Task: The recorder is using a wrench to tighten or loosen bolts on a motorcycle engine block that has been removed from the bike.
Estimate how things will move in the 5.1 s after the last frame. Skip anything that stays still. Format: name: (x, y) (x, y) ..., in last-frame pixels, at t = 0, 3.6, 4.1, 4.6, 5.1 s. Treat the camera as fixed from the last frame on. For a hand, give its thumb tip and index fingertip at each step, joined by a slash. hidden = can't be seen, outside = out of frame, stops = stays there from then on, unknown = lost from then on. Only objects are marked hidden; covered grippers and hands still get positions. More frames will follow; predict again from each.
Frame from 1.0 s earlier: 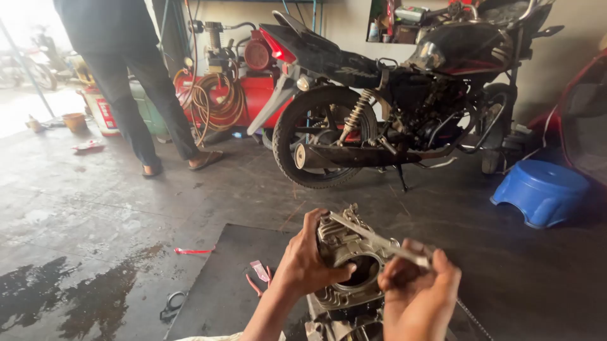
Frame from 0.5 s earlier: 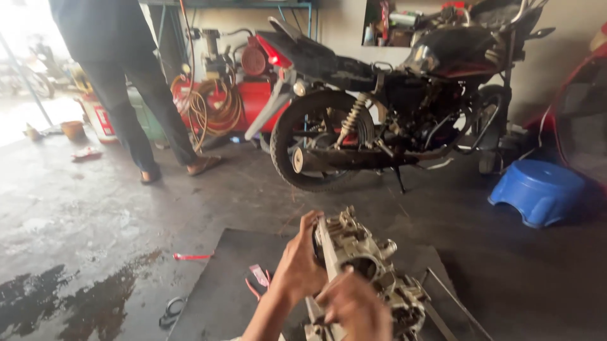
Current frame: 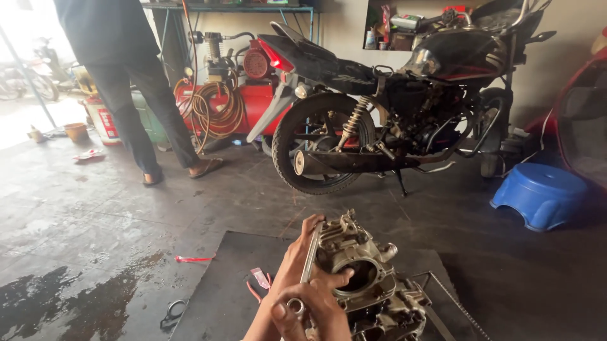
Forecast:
silver combination wrench: (307, 265) (359, 246) (320, 268) (379, 247) (302, 255)
left hand: (351, 277)/(322, 215) (350, 275)/(323, 214) (352, 276)/(320, 217) (352, 275)/(325, 216) (341, 267)/(312, 210)
right hand: (284, 303)/(288, 298) (380, 284)/(357, 285) (434, 246)/(400, 243) (426, 253)/(392, 252) (294, 297)/(291, 290)

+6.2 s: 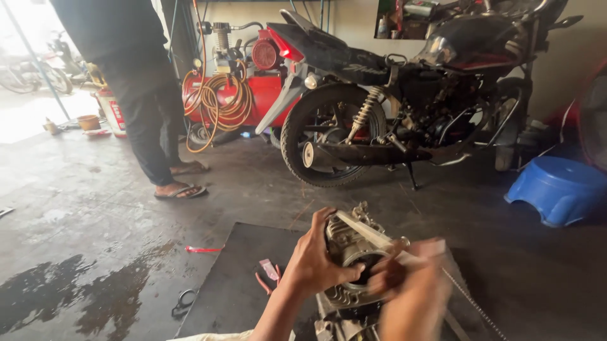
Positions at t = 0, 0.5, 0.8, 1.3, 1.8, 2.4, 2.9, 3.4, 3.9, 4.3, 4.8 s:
silver combination wrench: (378, 239) (318, 259) (336, 263) (308, 260) (376, 238) (341, 261) (310, 259) (325, 259) (312, 256) (364, 253) (313, 258)
right hand: (433, 273)/(403, 269) (288, 308)/(291, 295) (320, 305)/(317, 291) (304, 288)/(296, 290) (435, 248)/(393, 259) (352, 298)/(342, 298) (273, 310)/(276, 304) (315, 306)/(311, 300) (286, 299)/(289, 299) (443, 247)/(401, 251) (277, 316)/(262, 311)

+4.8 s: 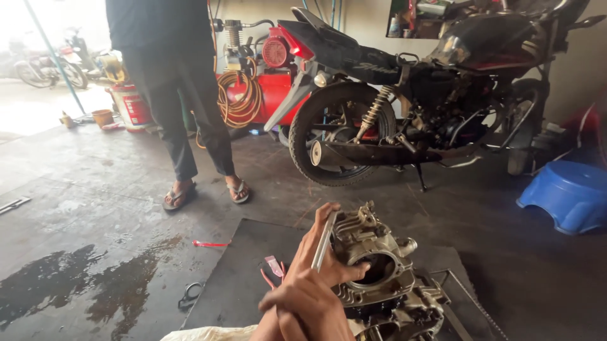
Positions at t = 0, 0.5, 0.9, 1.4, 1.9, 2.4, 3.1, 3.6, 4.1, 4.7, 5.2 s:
silver combination wrench: (321, 253) (367, 240) (379, 244) (387, 242) (334, 254) (323, 257) (343, 251) (402, 236) (330, 251) (356, 257) (355, 256)
left hand: (367, 270)/(335, 205) (365, 270)/(333, 200) (366, 270)/(338, 202) (365, 272)/(340, 206) (363, 266)/(332, 206) (371, 271)/(342, 212) (373, 277)/(343, 211) (370, 272)/(342, 209) (358, 258)/(334, 210) (375, 275)/(343, 215) (373, 271)/(339, 207)
right hand: (284, 309)/(270, 303) (399, 296)/(379, 300) (433, 265)/(412, 274) (427, 277)/(409, 273) (376, 294)/(375, 298) (320, 282)/(317, 293) (355, 292)/(353, 283) (458, 239)/(429, 235) (294, 296)/(296, 290) (376, 281)/(365, 272) unknown

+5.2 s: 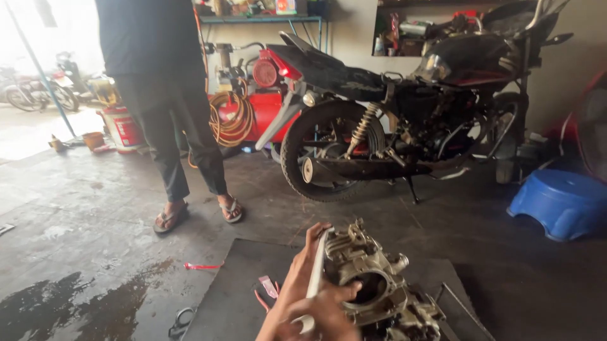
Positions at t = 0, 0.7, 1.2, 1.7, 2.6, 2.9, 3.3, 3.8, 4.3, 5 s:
silver combination wrench: (342, 273) (337, 274) (323, 276) (300, 277) (338, 275) (362, 269) (317, 277) (361, 272) (363, 266) (372, 259)

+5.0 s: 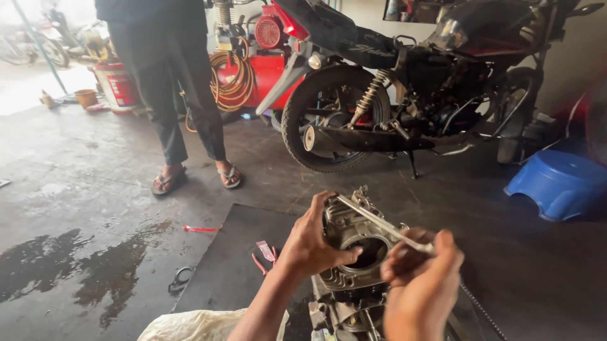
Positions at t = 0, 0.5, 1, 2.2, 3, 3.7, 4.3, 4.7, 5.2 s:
silver combination wrench: (381, 224) (366, 226) (328, 240) (319, 236) (311, 246) (391, 221) (370, 223) (315, 242) (367, 229)
right hand: (430, 240)/(405, 237) (381, 247)/(367, 251) (327, 274)/(319, 271) (315, 273)/(311, 272) (297, 288)/(291, 283) (465, 231)/(418, 229) (405, 247)/(390, 248) (292, 278)/(287, 276) (395, 246)/(375, 250)

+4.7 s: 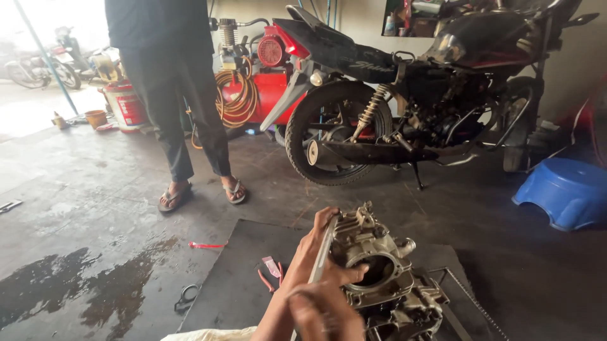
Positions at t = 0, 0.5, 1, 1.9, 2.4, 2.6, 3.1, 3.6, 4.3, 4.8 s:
silver combination wrench: (320, 260) (372, 245) (327, 256) (392, 239) (356, 249) (388, 239) (349, 254) (317, 262) (374, 249) (344, 252)
right hand: (297, 298)/(292, 295) (402, 263)/(382, 268) (321, 300)/(312, 295) (448, 256)/(416, 255) (384, 271)/(363, 274) (450, 250)/(409, 251) (359, 288)/(347, 280) (290, 306)/(287, 300) (428, 266)/(394, 268) unknown

